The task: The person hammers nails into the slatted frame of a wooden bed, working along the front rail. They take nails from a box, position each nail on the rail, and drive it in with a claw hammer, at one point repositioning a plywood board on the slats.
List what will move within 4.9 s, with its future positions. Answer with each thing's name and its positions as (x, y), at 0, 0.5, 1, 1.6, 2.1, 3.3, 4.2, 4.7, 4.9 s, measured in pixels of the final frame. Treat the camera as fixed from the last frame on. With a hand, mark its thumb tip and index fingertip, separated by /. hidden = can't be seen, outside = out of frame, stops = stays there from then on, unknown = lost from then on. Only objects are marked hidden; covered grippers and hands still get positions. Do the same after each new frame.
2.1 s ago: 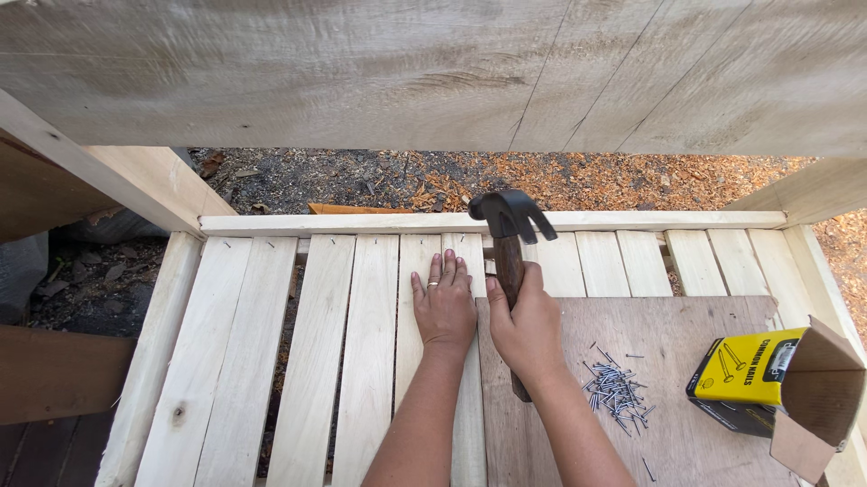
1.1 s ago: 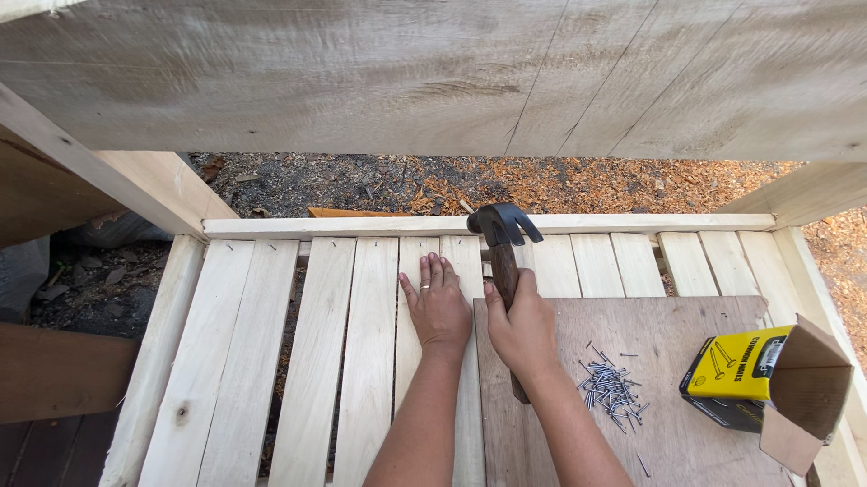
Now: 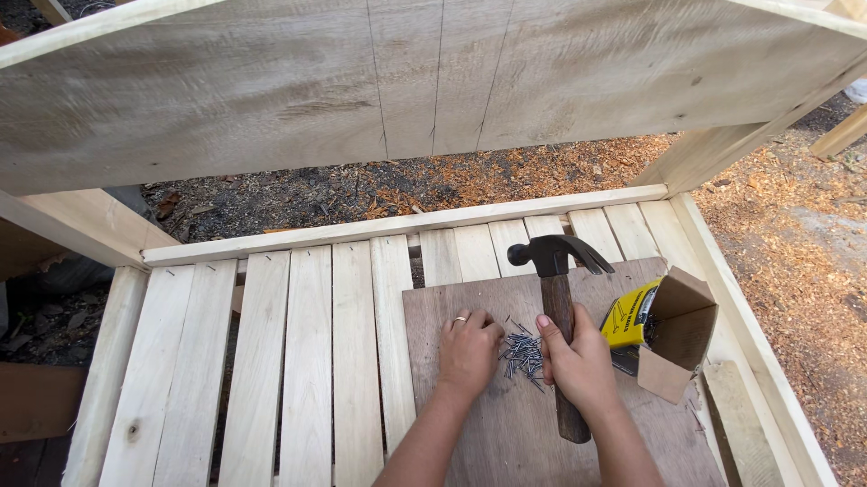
claw hammer with wooden handle: (558, 311) (542, 312) (538, 310) (517, 313) (524, 317) (477, 273) (474, 262) (475, 264) (467, 269)
small steel nail: hidden (511, 328) (507, 324) (429, 236) (429, 236) (437, 237) stops
left hand: (498, 339)/(501, 336) (509, 325)/(507, 322) (509, 325)/(507, 323) (434, 233)/(432, 234) (433, 238)/(430, 240) (442, 245)/(439, 244) (440, 280)/(439, 264) stops
right hand: (539, 316)/(548, 326) (518, 334)/(535, 320) (515, 331)/(526, 316) (493, 330)/(509, 319) (502, 332)/(514, 322) (464, 280)/(486, 283) (461, 271)/(479, 264) (460, 274)/(480, 277) (455, 277)/(475, 282)

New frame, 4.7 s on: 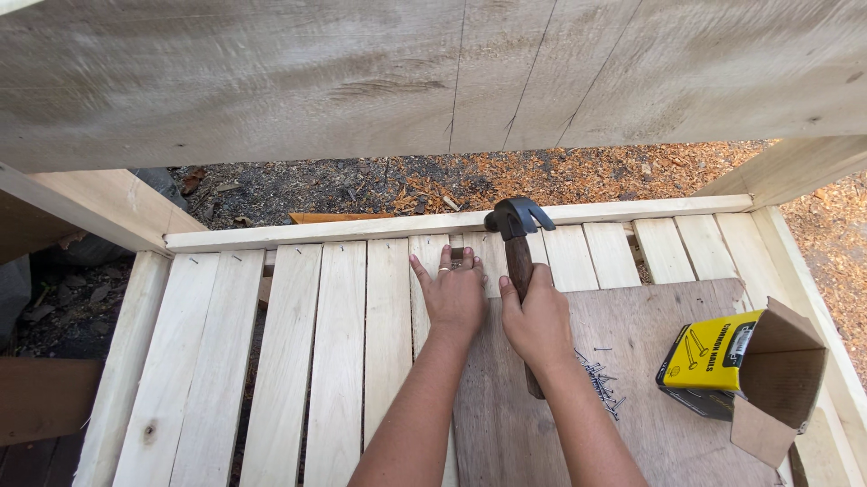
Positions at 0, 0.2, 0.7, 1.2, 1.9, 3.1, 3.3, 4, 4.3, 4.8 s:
claw hammer with wooden handle: (520, 269) (510, 275) (612, 344) (606, 358) (607, 333) (600, 332) (601, 334) (584, 345) (577, 347) (583, 311)
small steel nail: hidden hidden hidden hidden (576, 346) (563, 327) (510, 255) (505, 237) stops
left hand: (477, 279)/(475, 262) (477, 280)/(477, 263) (503, 312)/(502, 288) (555, 348)/(563, 346) (561, 348)/(563, 338) (559, 325)/(562, 318) (512, 256)/(510, 255) (505, 235)/(500, 236) (508, 237)/(504, 238) (510, 243)/(505, 243)
right hand: (503, 280)/(524, 284) (497, 283)/(518, 289) (589, 343)/(600, 355) (586, 361)/(592, 362) (578, 345)/(595, 338) (568, 344)/(580, 337) (568, 346)/(579, 342) (557, 359)/(570, 346) (553, 363)/(564, 348) (562, 320)/(573, 324)

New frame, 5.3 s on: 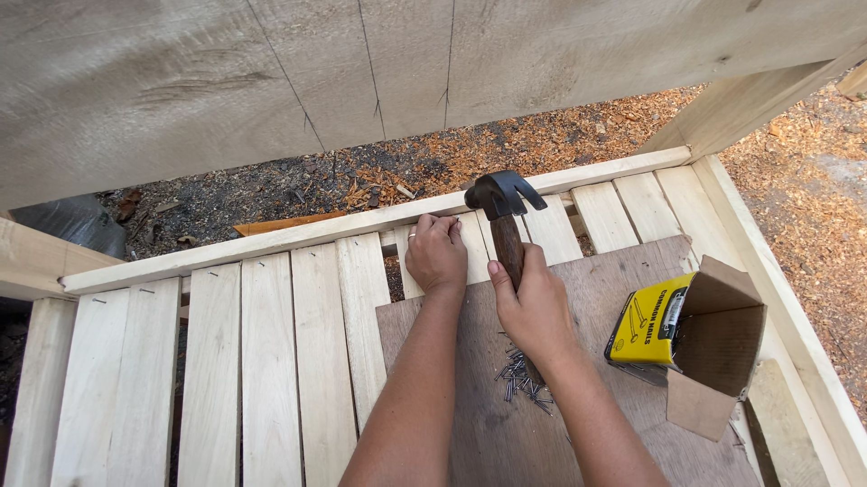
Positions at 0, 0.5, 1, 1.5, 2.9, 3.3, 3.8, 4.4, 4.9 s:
claw hammer with wooden handle: (509, 252) (499, 252) (509, 259) (505, 248) (515, 242) (502, 252) (507, 250) (578, 307) (574, 324)
left hand: (456, 225)/(453, 225) (456, 225)/(452, 224) (451, 227)/(447, 222) (455, 277)/(447, 249) (456, 277)/(448, 248) (457, 276)/(449, 246) (457, 274)/(448, 246) (457, 268)/(447, 239) (517, 329)/(517, 316)
right hand: (495, 263)/(515, 257) (487, 264)/(507, 258) (494, 275)/(509, 276) (492, 275)/(512, 251) (498, 262)/(522, 240) (491, 271)/(513, 250) (495, 268)/(516, 250) (561, 317)/(568, 317) (556, 334)/(571, 316)

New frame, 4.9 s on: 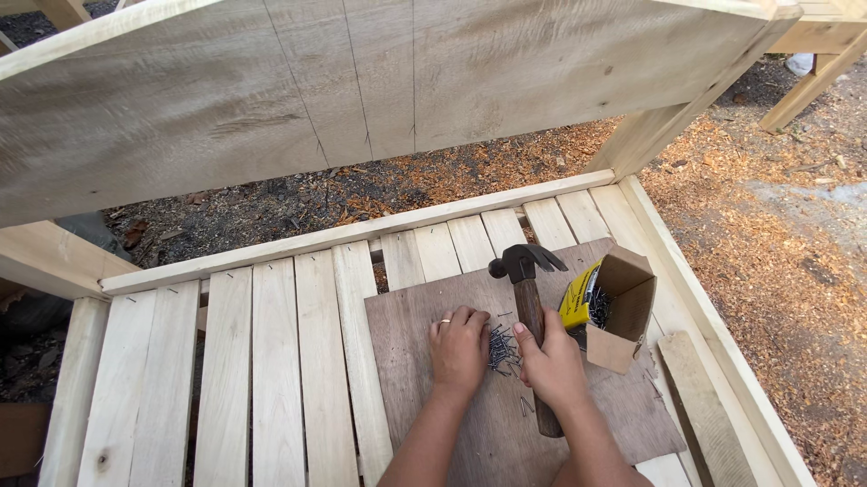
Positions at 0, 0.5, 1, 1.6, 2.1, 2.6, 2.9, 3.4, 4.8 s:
claw hammer with wooden handle: (531, 318) (537, 302) (522, 299) (522, 278) (514, 276) (514, 275) (513, 275) (521, 273) (521, 259)
small steel nail: hidden hidden (497, 318) (443, 228) (458, 230) stops
left hand: (487, 329)/(486, 317) (499, 323)/(497, 319) (493, 316)/(498, 316) (444, 231)/(439, 230) (455, 232)/(454, 234) stops
right hand: (516, 326)/(530, 313) (518, 317)/(542, 293) (498, 317)/(510, 302) (498, 288)/(511, 284) (494, 291)/(512, 278) (493, 288)/(511, 276) (494, 291)/(511, 276) (499, 288)/(516, 275) (507, 269)/(526, 253)

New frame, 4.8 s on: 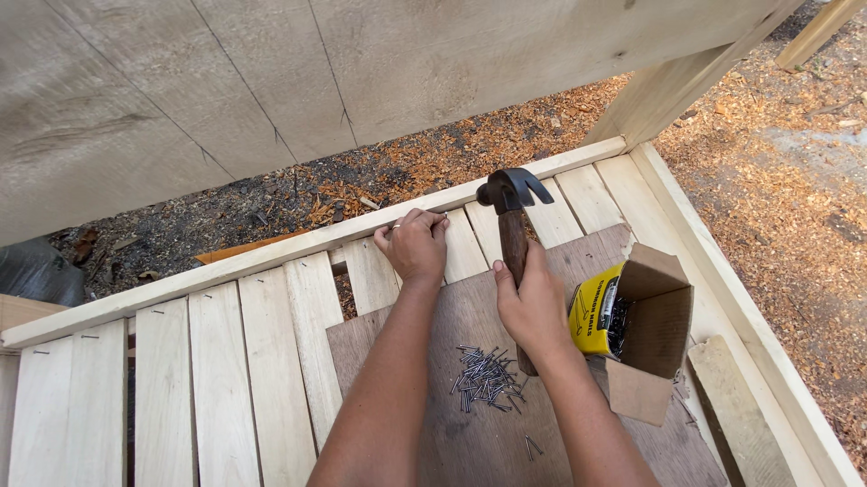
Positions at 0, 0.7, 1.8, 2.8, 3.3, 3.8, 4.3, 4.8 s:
claw hammer with wooden handle: (515, 248) (486, 256) (496, 242) (479, 255) (566, 237) (626, 277) (333, 287) (347, 293)
yellow cardboard nail box: (633, 323) (633, 323) (633, 323) (633, 323) (633, 323) (545, 286) (227, 352) (146, 422)
left hand: (443, 219)/(441, 223) (448, 221)/(444, 223) (458, 269)/(449, 241) (455, 266)/(444, 241) (496, 253)/(485, 240) (496, 257)/(492, 268) (235, 317)/(246, 334) (261, 280)/(225, 245)
right hand: (498, 262)/(520, 239) (474, 273)/(493, 250) (482, 264)/(502, 241) (472, 275)/(495, 255) (538, 253)/(551, 244) (593, 288)/(599, 293) (302, 319)/(328, 286) (308, 331)/(342, 287)

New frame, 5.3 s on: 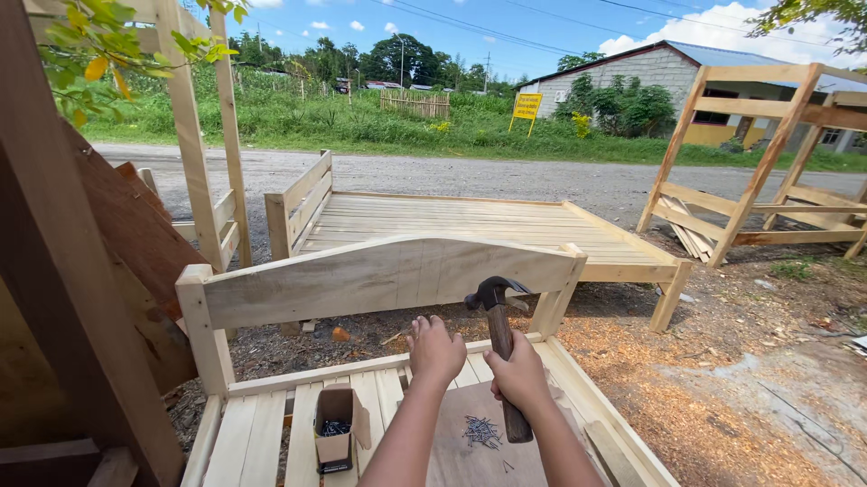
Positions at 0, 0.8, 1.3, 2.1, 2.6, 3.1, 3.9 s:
claw hammer with wooden handle: (501, 338) (562, 333) (560, 382) (533, 453) (528, 465) (525, 466) (523, 471)
left hand: (458, 335)/(431, 315) (496, 336)/(463, 309) (463, 375)/(465, 353) (463, 455)/(467, 450) (466, 478)/(469, 476) (468, 479)/(468, 479) (470, 393)/(465, 393)
right hand: (486, 353)/(502, 334) (543, 343)/(553, 342) (541, 387)/(550, 390) (516, 458)/(523, 460) (511, 474)/(519, 473) stops

